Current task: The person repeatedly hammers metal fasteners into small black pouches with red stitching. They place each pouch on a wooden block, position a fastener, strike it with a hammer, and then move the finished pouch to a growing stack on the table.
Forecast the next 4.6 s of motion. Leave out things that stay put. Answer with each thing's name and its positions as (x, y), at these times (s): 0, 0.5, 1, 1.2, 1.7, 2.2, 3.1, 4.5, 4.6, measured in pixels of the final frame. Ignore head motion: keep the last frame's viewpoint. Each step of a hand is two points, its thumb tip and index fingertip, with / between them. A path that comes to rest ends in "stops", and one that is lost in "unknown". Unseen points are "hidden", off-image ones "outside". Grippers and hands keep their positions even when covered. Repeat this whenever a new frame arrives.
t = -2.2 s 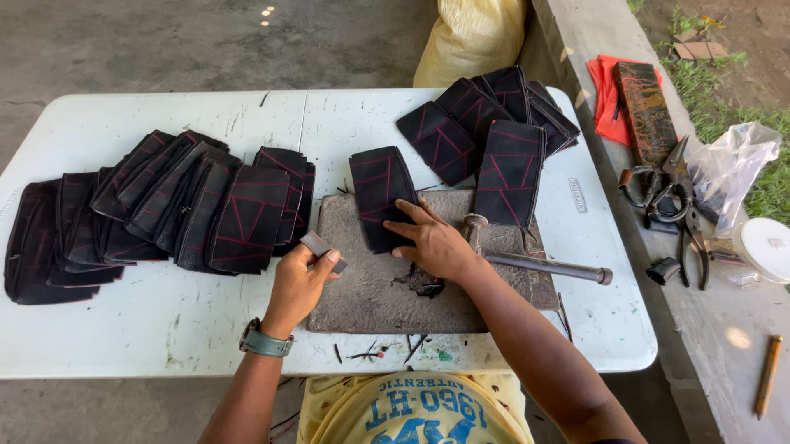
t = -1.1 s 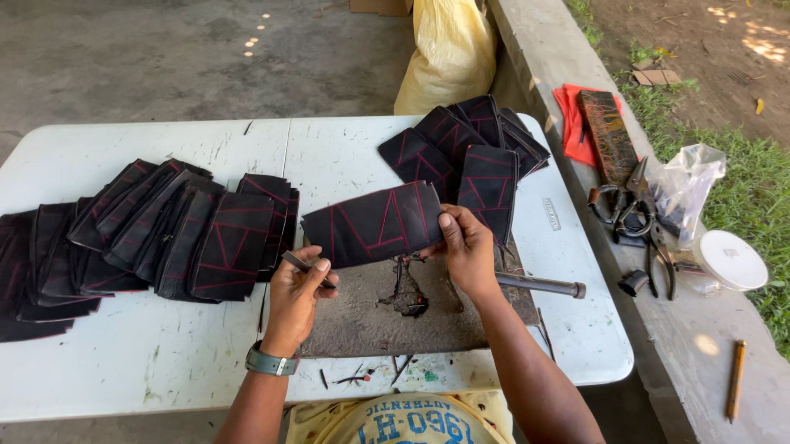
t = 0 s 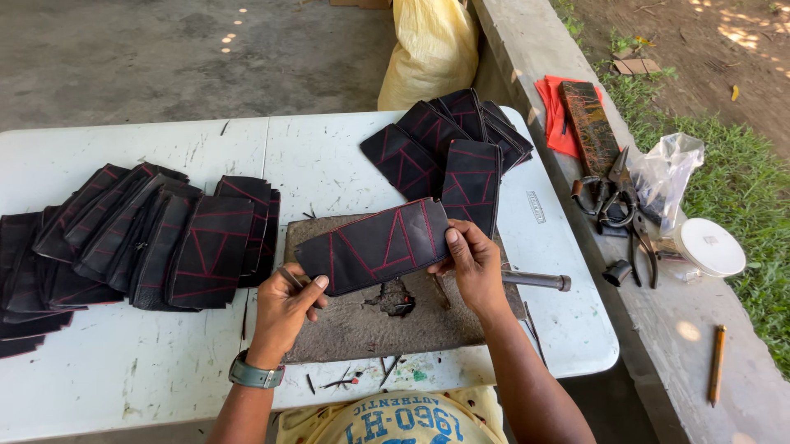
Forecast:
black pouch with red stitching: (373, 247) (367, 239) (323, 247) (322, 245) (351, 225) (346, 210) stops
metal claw hammer: (509, 277) (509, 277) (509, 277) (509, 277) (509, 277) (479, 266) (353, 238) (334, 233) (341, 231)
small flat metal blade: (296, 282) (278, 270) (267, 264) (304, 270) (324, 224) (308, 253) (316, 259) (324, 256) (322, 256)
left hand: (322, 279)/(317, 280) (309, 268)/(299, 259) (289, 269)/(291, 265) (316, 277)/(326, 274) (334, 226)/(340, 226) (322, 259)/(320, 258) (337, 260)/(324, 269) (334, 261)/(331, 259) (335, 261)/(332, 259)
right hand: (452, 230)/(439, 225) (446, 233)/(438, 222) (396, 287)/(388, 275) (383, 291)/(378, 266) (367, 282)/(372, 256) (468, 280)/(478, 251) (356, 248)/(363, 223) (354, 244)/(364, 213) (355, 244)/(358, 213)

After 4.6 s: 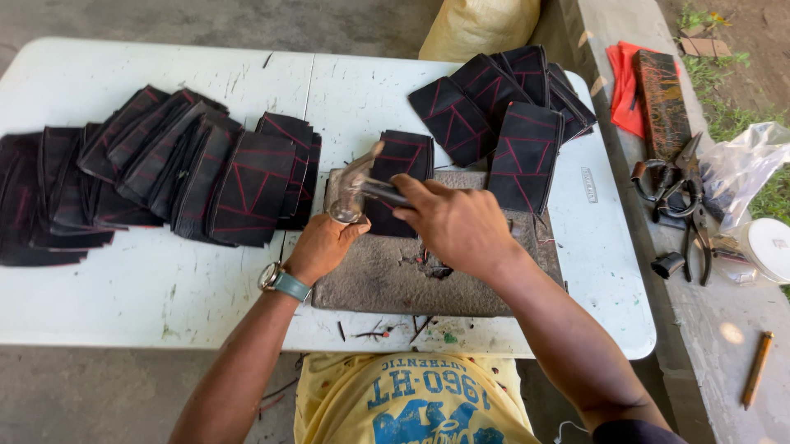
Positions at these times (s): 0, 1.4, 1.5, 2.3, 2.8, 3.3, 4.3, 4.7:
black pouch with red stitching: (402, 170) (398, 215) (398, 217) (408, 233) (419, 225) (266, 173) stops
black pouch with red stitching: (525, 157) (525, 157) (525, 157) (525, 157) (525, 157) (525, 157) (519, 160) (440, 209)
metal claw hammer: (389, 195) (479, 275) (479, 275) (479, 275) (480, 276) (492, 275) (508, 282) (508, 282)
small flat metal blade: (354, 220) (316, 235) (317, 237) (345, 252) (371, 252) (368, 237) (365, 215) (336, 239)
left hand: (367, 226)/(362, 223) (321, 236)/(332, 233) (325, 239)/(333, 235) (359, 261)/(365, 257) (386, 258)/(388, 249) (259, 249)/(258, 242) (379, 223)/(383, 232) (342, 239)/(352, 242)
right hand: (399, 210)/(403, 178) (481, 201)/(477, 176) (481, 199)/(493, 165) (476, 226)/(491, 199) (474, 283)/(475, 253) (475, 279)/(479, 246) (529, 174)/(537, 158) (468, 189)/(472, 158)

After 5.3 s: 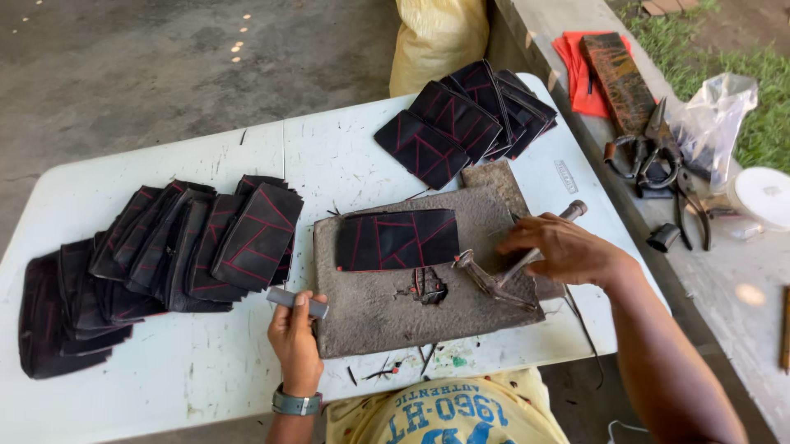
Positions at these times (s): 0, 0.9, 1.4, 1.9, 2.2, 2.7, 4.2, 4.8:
metal claw hammer: (521, 264) (509, 262) (505, 266) (514, 231) (506, 241) (473, 261) (411, 253) (399, 262)
small flat metal blade: (296, 302) (307, 269) (337, 260) (346, 263) (349, 264) (358, 274) (336, 257) (325, 252)
left hand: (300, 298)/(309, 291) (316, 272)/(322, 266) (345, 266)/(345, 265) (358, 273)/(347, 276) (360, 272)/(346, 277) (366, 279)/(356, 276) (345, 262)/(336, 265) (339, 257)/(338, 254)
right hand: (516, 274)/(489, 238) (516, 281)/(502, 247) (509, 281)/(511, 249) (516, 248)/(525, 237) (508, 257)/(514, 241) (471, 246)/(480, 236) (440, 248)/(442, 232) (434, 253)/(422, 231)

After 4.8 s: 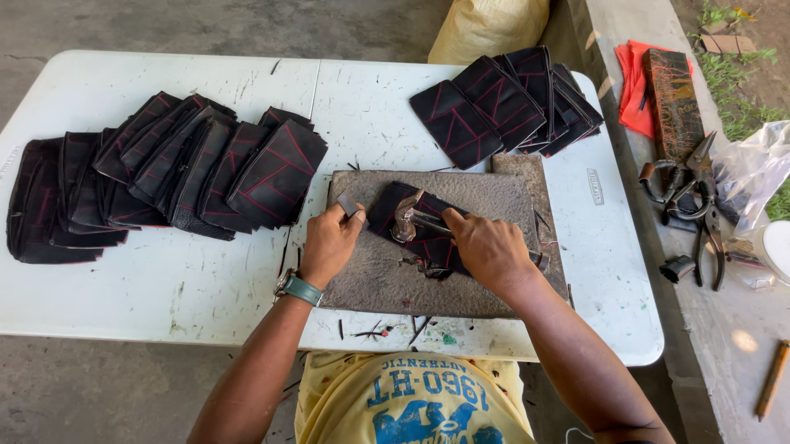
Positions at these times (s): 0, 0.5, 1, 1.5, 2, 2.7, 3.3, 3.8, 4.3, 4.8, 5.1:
black pouch with red stitching: (423, 232) (423, 232) (423, 232) (428, 234) (432, 192) (438, 239) (405, 317) (411, 214) (407, 188) (408, 183) (409, 203)
metal claw hammer: (442, 227) (450, 217) (412, 208) (585, 303) (585, 303) (585, 303) (585, 303) (585, 303) (585, 303) (585, 303) (512, 251)
small flat metal blade: (348, 206) (361, 214) (362, 221) (365, 225) (353, 210) (370, 217) (335, 200) (328, 269) (332, 241) (371, 218) (368, 219)
left hand: (361, 214)/(360, 211) (371, 221)/(355, 234) (369, 225)/(355, 234) (372, 230)/(361, 232) (363, 219)/(351, 221) (390, 235)/(390, 243) (358, 203)/(358, 210) (334, 266)/(350, 271) (341, 246)/(338, 243) (378, 228)/(369, 229) (377, 227)/(373, 226)
right hand: (458, 231)/(449, 207) (473, 222)/(463, 195) (447, 197)/(438, 186) (446, 223)/(456, 182) (435, 185)/(438, 174) (451, 220)/(445, 208) (410, 304)/(410, 267) (428, 196)/(477, 132) (401, 251)/(394, 225) (400, 246)/(396, 224) (488, 257)/(496, 222)

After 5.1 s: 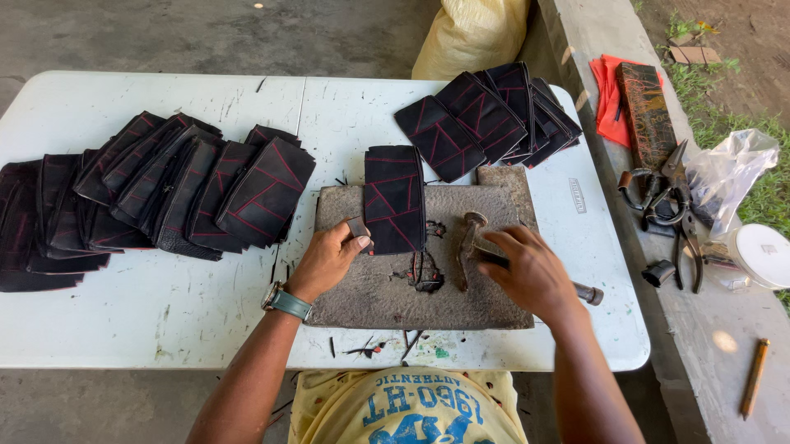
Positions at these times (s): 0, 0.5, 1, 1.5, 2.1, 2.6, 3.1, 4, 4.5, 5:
black pouch with red stitching: (395, 200) (395, 200) (395, 200) (395, 200) (395, 200) (395, 200) (395, 200) (394, 191) (491, 166) (467, 202)
metal claw hammer: (506, 264) (595, 192) (474, 234) (431, 247) (429, 242) (506, 128) (510, 266) (501, 278) stops
small flat metal blade: (359, 231) (370, 236) (369, 236) (337, 222) (340, 224) (351, 232) (347, 240) (362, 242) (382, 253) (377, 272)
left hand: (368, 238)/(364, 237) (376, 244)/(365, 231) (373, 252)/(358, 252) (345, 226)/(339, 227) (351, 232)/(340, 239) (359, 236)/(343, 246) (355, 241)/(341, 246) (371, 251)/(361, 240) (388, 248)/(394, 242) (389, 263)/(397, 256)
right hand: (479, 266)/(486, 231) (531, 198)/(552, 191) (468, 219)/(468, 189) (441, 233)/(427, 215) (435, 237)/(430, 222) (461, 143)/(490, 126) (506, 253)/(501, 234) (382, 210)/(393, 196) (476, 208)/(473, 180) (470, 239)/(468, 199)

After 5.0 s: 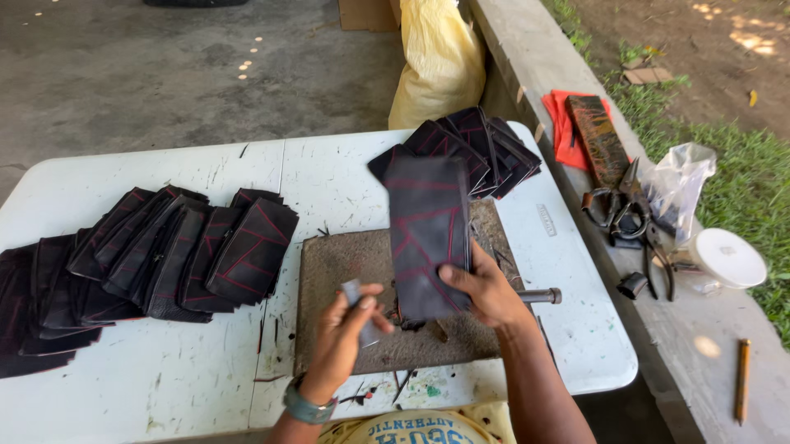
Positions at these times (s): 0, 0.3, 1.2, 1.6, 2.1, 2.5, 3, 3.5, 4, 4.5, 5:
black pouch with red stitching: (430, 237) (432, 354) (265, 255) (252, 251) (246, 244) stops
black pouch with red stitching: (385, 164) (385, 164) (385, 164) (388, 183) (403, 176) (378, 264) (380, 267) (374, 271) (373, 258) stops
metal claw hammer: (521, 296) (521, 296) (521, 296) (521, 296) (521, 296) (521, 296) (492, 282) (512, 267) (498, 273) (512, 291) (494, 300)
small flat metal blade: (359, 311) (346, 342) (292, 306) (279, 280) (222, 257) (277, 287) (275, 304) (277, 316) (271, 303) (315, 257) (330, 272)
left hand: (370, 301)/(378, 293) (365, 349)/(358, 363) (301, 304)/(302, 292) (281, 283)/(282, 273) (239, 255)/(249, 254) (273, 274)/(286, 264) (278, 301)/(286, 292) (282, 314)/(287, 310) (274, 304)/(282, 304) (315, 252)/(324, 256) (341, 279)/(336, 281)
right hand: (442, 269)/(438, 232) (465, 365)/(447, 328) (373, 291)/(364, 264) (407, 209)/(419, 197) (438, 186)/(439, 170) (431, 258)/(435, 222) (497, 306)/(473, 268) (402, 276)/(384, 232) (492, 290)/(490, 253) (510, 314)/(524, 310) (495, 316)/(508, 307)

